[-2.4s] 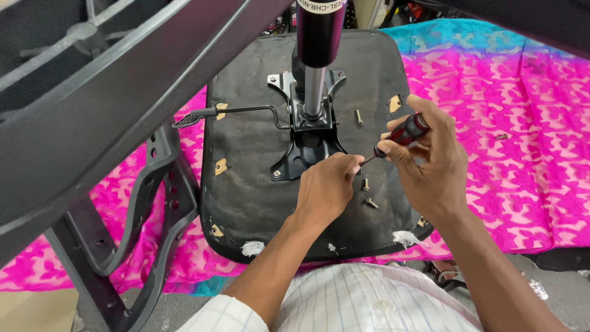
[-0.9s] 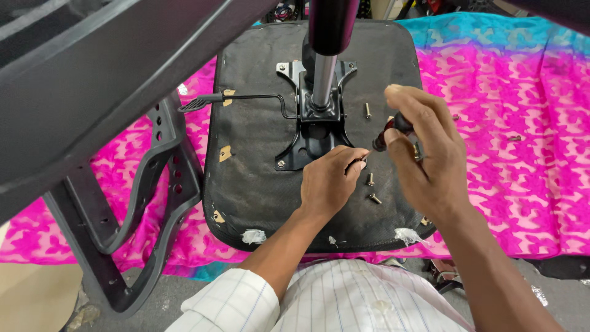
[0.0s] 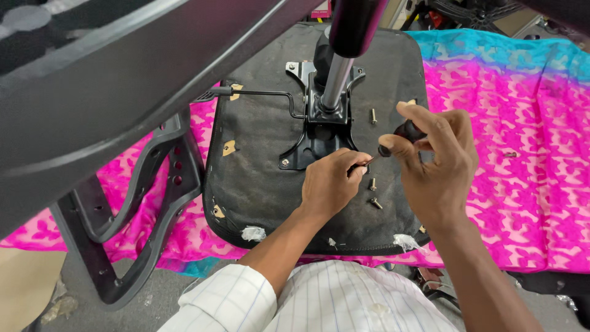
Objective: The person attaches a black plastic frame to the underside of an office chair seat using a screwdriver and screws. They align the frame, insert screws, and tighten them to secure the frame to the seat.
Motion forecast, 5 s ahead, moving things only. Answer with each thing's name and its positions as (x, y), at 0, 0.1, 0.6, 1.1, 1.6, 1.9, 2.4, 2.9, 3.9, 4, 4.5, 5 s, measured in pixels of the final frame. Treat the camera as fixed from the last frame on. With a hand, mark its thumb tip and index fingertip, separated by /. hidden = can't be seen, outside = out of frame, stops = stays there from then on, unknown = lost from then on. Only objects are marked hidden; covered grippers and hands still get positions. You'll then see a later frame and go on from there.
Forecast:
red and black screwdriver: (392, 145) (393, 144) (389, 144) (390, 138) (400, 138) (397, 137) (393, 138) (396, 141) (427, 183) (426, 182) (415, 185) (405, 178)
silver screw: (376, 204) (376, 204) (376, 204) (376, 204) (376, 204) (376, 204) (376, 204) (376, 204) (385, 204) (385, 201) (373, 193) (363, 187)
left hand: (364, 168)/(367, 158) (365, 167)/(368, 157) (365, 167)/(366, 157) (365, 165)/(365, 157) (364, 166)/(365, 158) (365, 167)/(366, 157) (365, 165)/(366, 157) (366, 166)/(366, 158) (376, 208)/(384, 200) (377, 203)/(382, 198) (385, 178)/(380, 170) (379, 129)/(384, 120)
right hand: (379, 137)/(402, 104) (379, 136)/(408, 98) (372, 140)/(400, 104) (401, 134)/(410, 93) (422, 134)/(422, 91) (389, 116)/(412, 91) (399, 126)/(411, 88) (396, 139)/(421, 88) (450, 149)/(457, 151) (449, 148)/(455, 150) (425, 148)/(433, 144) (409, 138)/(414, 136)

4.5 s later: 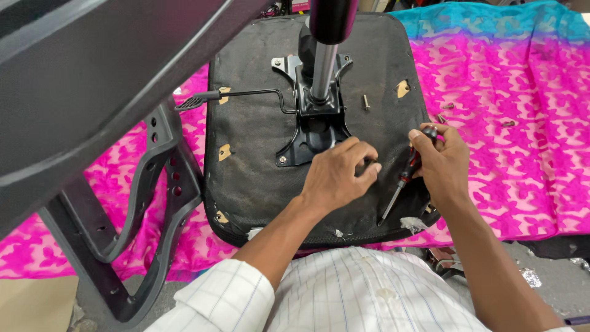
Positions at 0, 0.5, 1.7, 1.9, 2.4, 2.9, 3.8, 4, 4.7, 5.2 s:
red and black screwdriver: (407, 172) (397, 166) (385, 93) (377, 73) (372, 69) (370, 68) (373, 55) (373, 38) outside (370, 1)
silver screw: (366, 102) hidden (348, 63) (346, 50) hidden hidden (337, 51) stops
silver screw: (365, 187) (353, 183) stops
left hand: (375, 170)/(369, 162) (366, 119)/(371, 109) (341, 122)/(339, 116) (347, 136)/(343, 118) (346, 134)/(344, 121) (346, 135)/(346, 125) (344, 134)/(343, 127) stops
right hand: (414, 134)/(422, 129) (396, 126)/(402, 123) (356, 59)/(358, 60) (352, 40)/(354, 43) (344, 35)/(347, 38) (337, 36)/(343, 41) (365, 17)/(362, 14) (363, 2)/outside outside outside

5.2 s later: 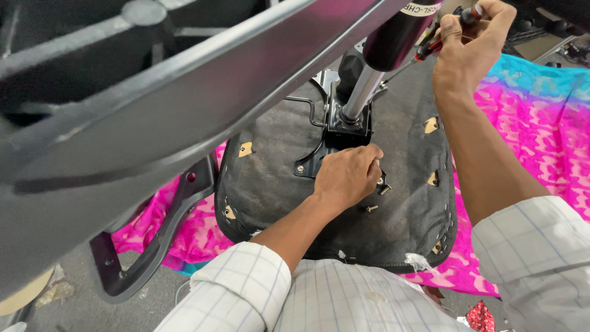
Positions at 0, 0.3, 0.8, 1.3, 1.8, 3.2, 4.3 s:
red and black screwdriver: (430, 48) (426, 48) (422, 57) (418, 52) (422, 54) (425, 61) (419, 55)
right hand: (450, 12)/(479, 5) (446, 32)/(459, 4) (440, 36)/(450, 18) (429, 21)/(448, 9) (430, 24)/(454, 14) (445, 48)/outside (427, 36)/(447, 5)

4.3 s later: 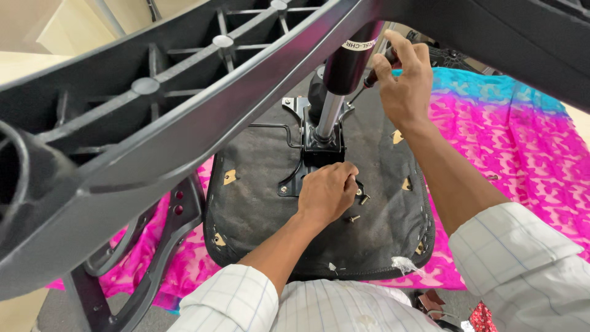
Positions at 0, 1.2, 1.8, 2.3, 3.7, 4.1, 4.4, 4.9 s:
right hand: (377, 59)/(389, 33) (373, 64)/(377, 34) (379, 56)/(387, 32) (387, 61)/(395, 40) (395, 59)/(399, 32) (386, 51)/(398, 49) (390, 61)/(398, 43) (382, 55)/(393, 47)

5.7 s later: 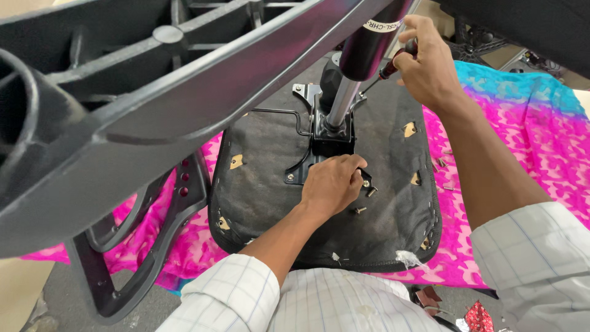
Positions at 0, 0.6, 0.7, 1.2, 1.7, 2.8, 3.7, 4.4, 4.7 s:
red and black screwdriver: (388, 69) (390, 84) (386, 83) (389, 74) (386, 72) (381, 71) (382, 70) (389, 73) (385, 71)
right hand: (396, 58)/(406, 24) (398, 71)/(415, 51) (400, 74)/(412, 41) (393, 46)/(412, 33) (385, 49)/(407, 37) (383, 58)/(403, 32) (385, 54)/(403, 36) (405, 63)/(429, 17) (390, 56)/(411, 39)

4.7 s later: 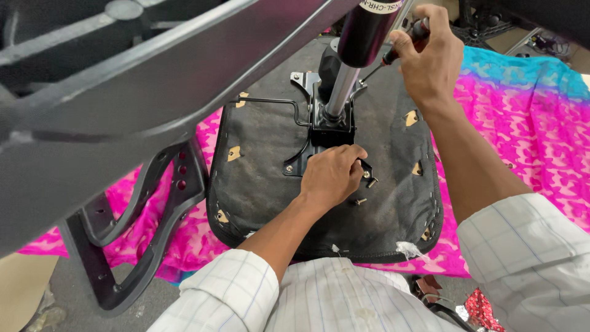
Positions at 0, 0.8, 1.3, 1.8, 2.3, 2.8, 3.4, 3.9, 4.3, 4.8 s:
right hand: (397, 39)/(419, 19) (398, 44)/(404, 5) (409, 36)/(420, 8) (413, 30)/(428, 9) (392, 37)/(413, 35) (390, 24)/(410, 16) (393, 32)/(404, 26) (398, 37)/(409, 14) (402, 32)/(420, 8) (395, 22)/(415, 12)

